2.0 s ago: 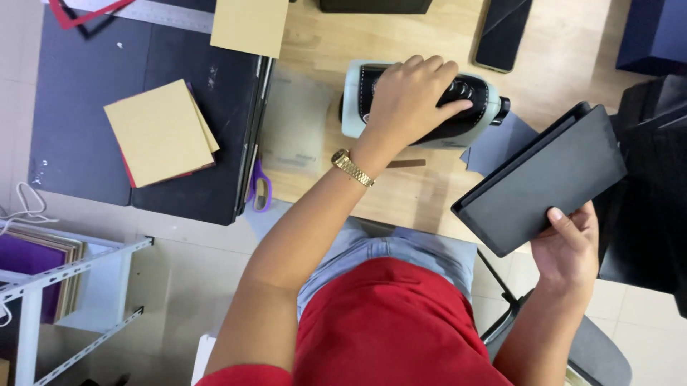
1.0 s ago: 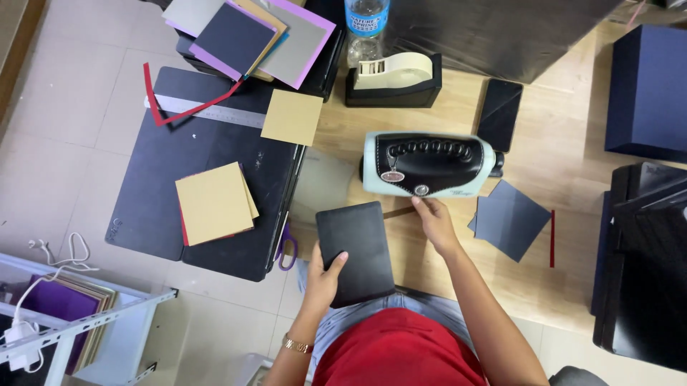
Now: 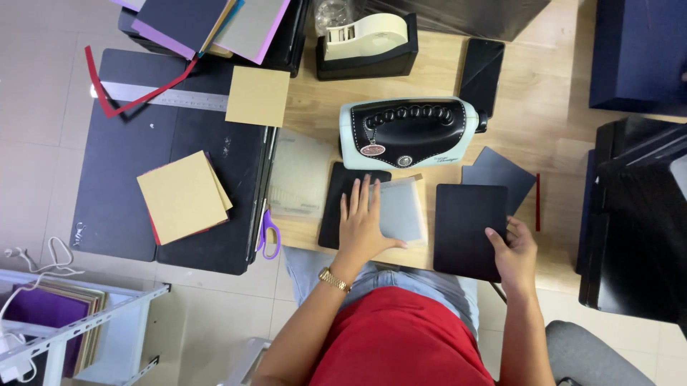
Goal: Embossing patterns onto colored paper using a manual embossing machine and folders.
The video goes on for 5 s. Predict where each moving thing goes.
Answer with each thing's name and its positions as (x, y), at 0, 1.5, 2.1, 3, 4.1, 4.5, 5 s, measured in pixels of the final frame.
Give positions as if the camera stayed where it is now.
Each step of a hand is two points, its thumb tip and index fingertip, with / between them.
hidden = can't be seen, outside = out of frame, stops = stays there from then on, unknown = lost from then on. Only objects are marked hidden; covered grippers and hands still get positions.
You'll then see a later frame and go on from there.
black cutting plate: (470, 232) (423, 228) stops
translucent embossing folder: (395, 211) (361, 221) (346, 215) (359, 229) (359, 234) stops
blue-grey paper square: (397, 212) (368, 222) (368, 234) (435, 261) (351, 213) (174, 199) (171, 203)
left hand: (402, 249)/(376, 183) (342, 209)/(346, 192) (301, 198)/(312, 204) (346, 238)/(354, 208) (330, 221)/(337, 205) (163, 204)/(150, 196) (249, 204)/(224, 185)
right hand: (487, 229)/(501, 216) (373, 238)/(391, 205) (362, 241)/(366, 202) (467, 300)/(464, 301) (360, 331)/(355, 251) (397, 282)/(389, 227) (474, 217)/(492, 191)

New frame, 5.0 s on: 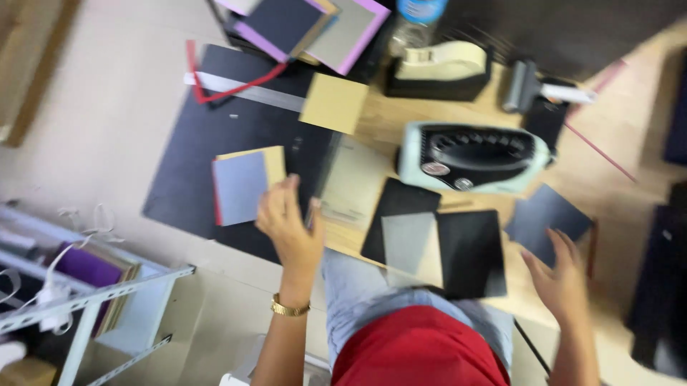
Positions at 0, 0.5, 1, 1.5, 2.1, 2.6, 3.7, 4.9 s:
translucent embossing folder: (412, 250) (421, 252) (412, 247) (420, 246) (431, 235) (438, 248) (427, 240) (431, 245)
blue-grey paper square: (550, 223) (553, 224) (551, 229) (537, 236) (484, 266) (493, 271) (452, 246) (453, 248)
left hand: (315, 204)/(296, 182) (422, 300)/(421, 230) (409, 290)/(418, 227) (421, 287)/(415, 221) (436, 264)/(426, 212) (457, 266)/(445, 222) (392, 223)/(408, 199) (401, 224)/(413, 198)
right hand: (526, 256)/(548, 232) (521, 243)/(577, 210) (523, 242)/(561, 207) (542, 239)/(559, 224) (504, 267)/(507, 255) (508, 276)/(515, 261) (459, 247)/(457, 228) (425, 266)/(429, 237)

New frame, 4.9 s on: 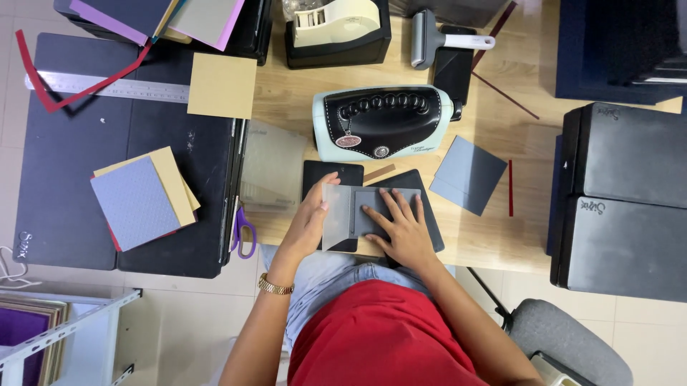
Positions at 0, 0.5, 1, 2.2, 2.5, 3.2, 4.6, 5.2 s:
black cutting plate: (406, 214) (406, 214) (406, 214) (406, 214) (406, 214) (403, 219) (388, 223) (390, 230)
black cutting plate: (332, 206) (332, 206) (332, 206) (332, 206) (331, 207) (337, 228) (387, 231) (388, 239)
translucent embossing folder: (356, 218) (358, 216) (370, 213) (392, 211) (401, 220) (404, 218) hidden hidden
blue-grey paper square: (386, 213) (387, 213) (385, 212) (394, 212) (402, 223) (405, 220) hidden hidden
left hand: (325, 202)/(335, 171) (327, 202)/(337, 172) (337, 204)/(345, 171) (379, 222)/(359, 184) (344, 229)/(319, 200) (334, 247)/(302, 221) (376, 217)/(351, 209) (369, 220)/(347, 192)
right hand: (364, 236)/(363, 206) (365, 236)/(364, 206) (393, 224)/(401, 195) (402, 219)/(403, 187) (406, 229)/(423, 202) (407, 227)/(425, 198) (392, 224)/(416, 202) (419, 218)/(415, 200)

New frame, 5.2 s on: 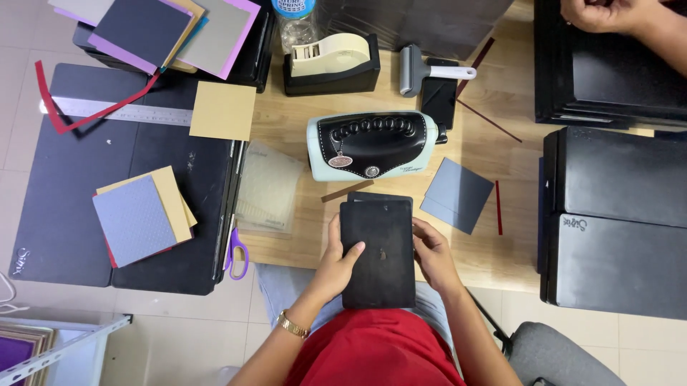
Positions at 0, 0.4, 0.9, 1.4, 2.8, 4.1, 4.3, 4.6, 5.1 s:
mint and black embossing machine: (371, 146) (371, 146) (371, 146) (371, 146) (371, 146) (371, 146) (369, 146) (369, 160) (369, 170)
black cutting plate: (378, 254) (327, 258) (321, 267) (371, 251) (389, 242) (371, 212) (369, 207) (369, 214) (362, 225)
translucent embossing folder: hidden (383, 253) (385, 254) (408, 236) hidden hidden hidden hidden hidden
left hand: (360, 236)/(338, 209) (310, 235)/(323, 228) (317, 238)/(351, 224) (345, 230)/(340, 219) (371, 247)/(360, 231) (362, 210)/(337, 193) (361, 205)/(336, 189) (358, 208)/(341, 187) (358, 217)/(328, 193)
right hand: (409, 236)/(405, 218) (409, 242)/(409, 225) (412, 242)/(410, 225) (404, 246)/(402, 228) (391, 250)/(403, 233) (406, 165)/(437, 145) (377, 141)/(391, 114) (369, 151)/(382, 141) (371, 174)/(382, 152)

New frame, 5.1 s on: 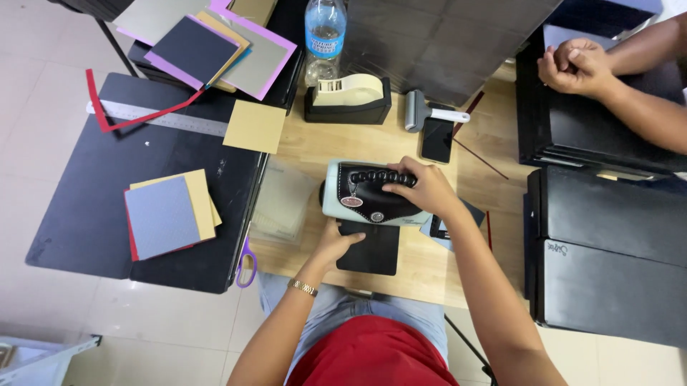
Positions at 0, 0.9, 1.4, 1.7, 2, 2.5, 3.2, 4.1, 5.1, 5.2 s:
left hand: (368, 235)/(338, 212) (416, 184)/(416, 171) (425, 191)/(414, 180) (425, 191)/(411, 183) (425, 175)/(400, 188) (416, 169)/(399, 192) (416, 167)/(401, 190) (421, 184)/(412, 167) (411, 185)/(407, 160) (404, 191)/(400, 153)
right hand: (385, 193)/(395, 175) (412, 239)/(415, 233) (379, 243)/(382, 232) (377, 242)/(382, 232) (442, 217)/(444, 216) (489, 173)/(475, 190) (462, 154)/(456, 167) (376, 254)/(381, 239) (378, 254)/(385, 241) (408, 245)/(418, 243)

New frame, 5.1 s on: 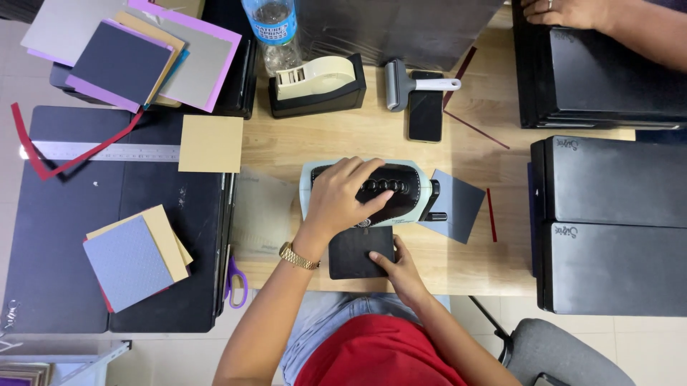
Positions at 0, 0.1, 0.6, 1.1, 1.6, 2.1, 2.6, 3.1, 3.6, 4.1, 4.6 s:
black cutting plate: (361, 250) (360, 250) (360, 250) (360, 250) (360, 250) (360, 250) (362, 248) (364, 237) (362, 236) (362, 247) (362, 246)
left hand: (393, 192)/(385, 163) (386, 196)/(376, 156) (387, 189)/(368, 170) (386, 188)/(368, 173) (388, 187)/(368, 174) (387, 186)/(367, 175) (378, 146)/(381, 147) (386, 182)/(383, 156) (385, 181)/(383, 155) (386, 173)/(383, 153) (405, 174)/(382, 189)
right hand: (371, 253)/(379, 236) (403, 240)/(413, 236) (436, 234)/(436, 229) (430, 150)/(426, 156) (485, 160)/(468, 181) (446, 203)/(439, 220) (380, 258)/(389, 252) (370, 256)/(372, 252) (369, 251)/(372, 248) (369, 251)/(375, 242) (428, 229)/(432, 214)

